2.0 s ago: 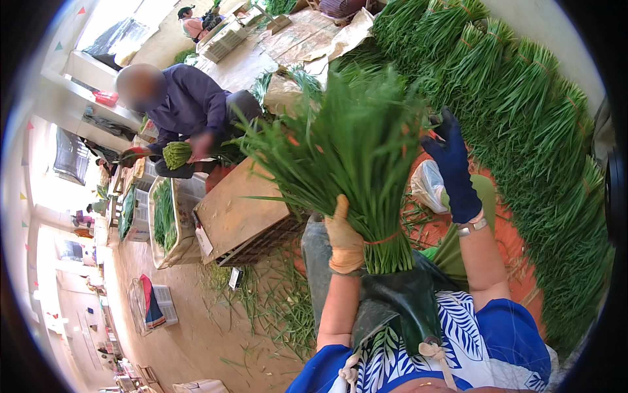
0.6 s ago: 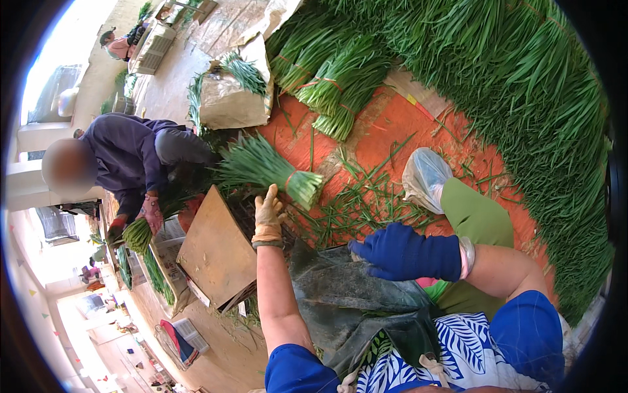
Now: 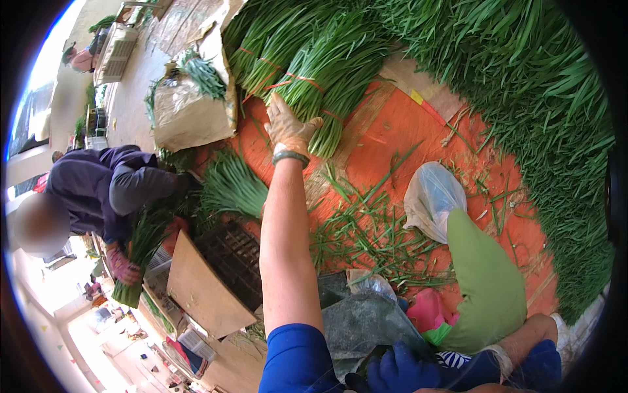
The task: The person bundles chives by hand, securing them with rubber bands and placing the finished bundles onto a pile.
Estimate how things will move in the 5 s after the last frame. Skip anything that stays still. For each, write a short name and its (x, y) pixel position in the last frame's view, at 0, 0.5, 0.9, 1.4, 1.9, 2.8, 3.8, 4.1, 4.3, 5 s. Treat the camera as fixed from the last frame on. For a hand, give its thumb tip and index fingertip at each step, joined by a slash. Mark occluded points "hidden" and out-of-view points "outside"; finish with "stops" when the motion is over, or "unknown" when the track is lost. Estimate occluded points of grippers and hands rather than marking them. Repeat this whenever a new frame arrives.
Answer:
banded bundle of green chives: (316, 71) (329, 68) (299, 230) outside outside outside outside outside outside outside
left hand: (320, 123)/(272, 94) (323, 117)/(300, 103) (276, 307)/(290, 288) outside/(296, 374) outside/(310, 381) (291, 376)/(291, 357) (284, 378)/(288, 359) (282, 385)/(286, 363) (280, 386)/(286, 364) (286, 373)/(287, 354)
right hand: (363, 372)/(371, 354) (369, 355)/(375, 342) (380, 378)/(388, 355) (414, 344)/(396, 317) outside outside (352, 389)/(341, 392) (349, 390)/outside outside (363, 392)/(354, 389)

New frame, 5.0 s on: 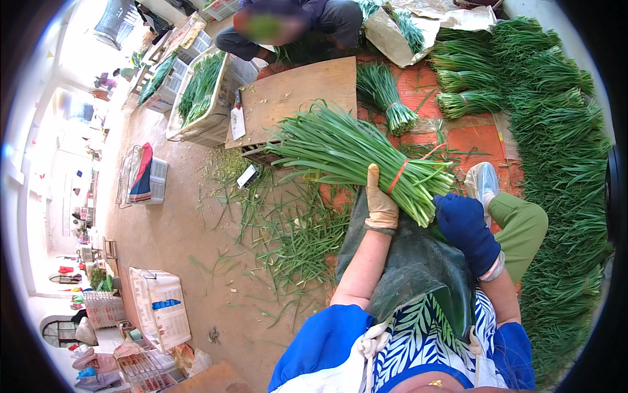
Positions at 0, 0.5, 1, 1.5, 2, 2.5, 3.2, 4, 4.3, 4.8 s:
banded bundle of green chives: (365, 160) (364, 169) (370, 167) (376, 159) (374, 151) (367, 171) (369, 164) (367, 162) (358, 164) (365, 160)
left hand: (370, 166)/(380, 156) (358, 178)/(380, 161) (352, 181)/(387, 167) (357, 165)/(392, 162) (368, 157)/(396, 148) (343, 172)/(375, 154) (363, 170)/(380, 159) (367, 168)/(380, 158) (350, 169)/(371, 157) (365, 168)/(380, 156)
right hand: (440, 209)/(435, 200) (431, 219)/(422, 205) (409, 222)/(401, 206) (406, 196)/(405, 190) (407, 189)/(403, 191) (535, 226)/(531, 233) (425, 211)/(422, 197) (431, 213)/(428, 208) (485, 226)/(483, 218) (418, 201)/(411, 185)

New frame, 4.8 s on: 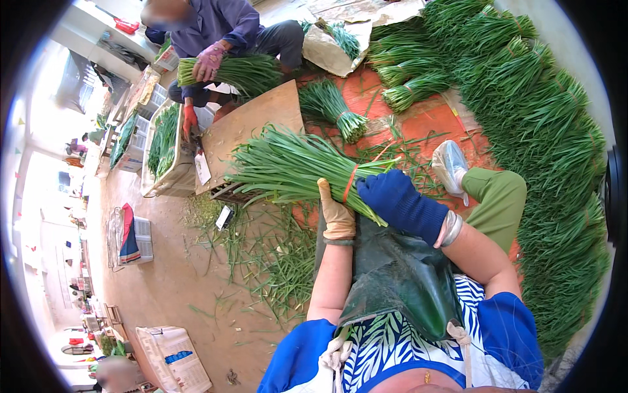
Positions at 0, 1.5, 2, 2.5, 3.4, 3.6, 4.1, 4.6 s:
banded bundle of green chives: (314, 173) (315, 180) (318, 185) (316, 188) (314, 177) (316, 181) (274, 175) (279, 178)
left hand: (317, 181)/(330, 167) (297, 189)/(328, 169) (295, 192)/(317, 167) (302, 191)/(322, 169) (303, 194)/(328, 170) (302, 199)/(326, 173) (260, 199)/(287, 169) (282, 193)/(297, 182)
right hand: (373, 197)/(362, 184) (376, 212)/(386, 208) (467, 191)/(471, 186) (406, 208)/(404, 210) (380, 202)/(387, 194) (408, 222)/(417, 216) (477, 186)/(479, 182) (318, 247)/(332, 232)

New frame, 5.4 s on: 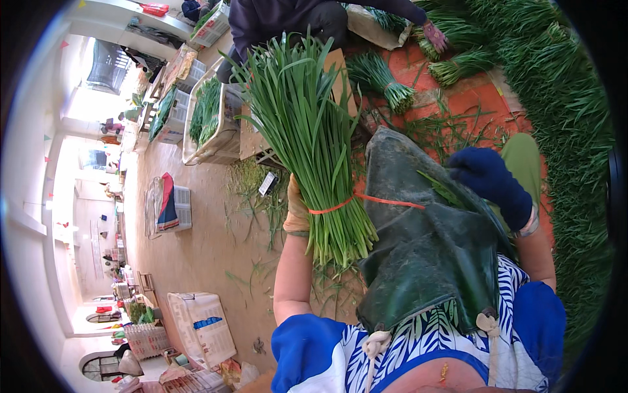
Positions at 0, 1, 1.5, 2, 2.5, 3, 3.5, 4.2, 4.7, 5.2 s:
banded bundle of green chives: (314, 152) (389, 143) (384, 151) (392, 139) (391, 151) (401, 155) (389, 150) stops
left hand: (288, 172)/(321, 151) (377, 158)/(375, 151) (369, 156)/(365, 148) (378, 152)/(372, 143) (378, 152)/(370, 142) (393, 179)/(366, 136) (372, 168)/(362, 157) (376, 170)/(365, 162) stops
right hand: (455, 177)/(452, 163) (405, 175)/(392, 154) (423, 190)/(412, 173) (396, 184)/(393, 156) (405, 196)/(402, 173) (400, 190)/(401, 169) (410, 188)/(407, 168) (392, 162)/(395, 155) (448, 107)/(450, 89) (392, 159)/(399, 147)

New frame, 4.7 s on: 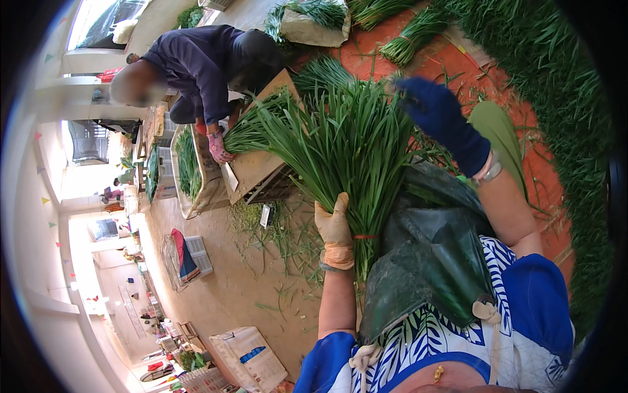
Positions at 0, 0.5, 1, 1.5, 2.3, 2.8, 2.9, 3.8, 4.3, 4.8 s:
left hand: (344, 192)/(333, 185) (345, 194)/(334, 186) (347, 194)/(336, 187) (344, 192)/(335, 185) (344, 195)/(333, 186) (362, 195)/(351, 181) (358, 194)/(351, 184) (341, 193)/(339, 183) (344, 193)/(339, 182) (352, 189)/(343, 180)
right hand: (401, 104)/(396, 84) (359, 175)/(363, 161) (360, 173)/(361, 160) (412, 89)/(412, 77) (360, 186)/(360, 178) (379, 201)/(377, 194) (379, 202)/(378, 196) (350, 147)/(343, 137) (375, 92)/(370, 100) (393, 131)/(381, 113)

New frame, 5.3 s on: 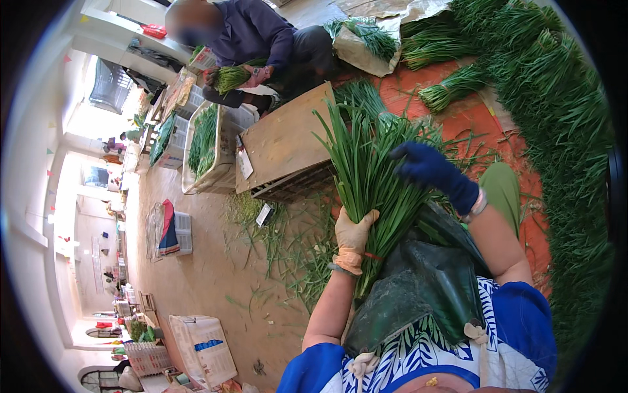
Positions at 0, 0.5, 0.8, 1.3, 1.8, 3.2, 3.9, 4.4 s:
banded bundle of green chives: (378, 196) (383, 199) (392, 199) (401, 196) (398, 197) (402, 205) (367, 196) (372, 195)
left hand: (375, 211)/(363, 201) (385, 212)/(352, 193) (393, 217)/(348, 195) (404, 218)/(351, 191) (401, 222)/(349, 191) (389, 251)/(382, 217) (354, 210)/(359, 208) (363, 211)/(358, 208)
right hand: (400, 164)/(395, 162) (373, 176)/(363, 162) (374, 175)/(375, 171) (462, 151)/(455, 129) (414, 245)/(413, 236) (438, 208)/(436, 191) (420, 219)/(416, 204) (392, 157)/(388, 144)

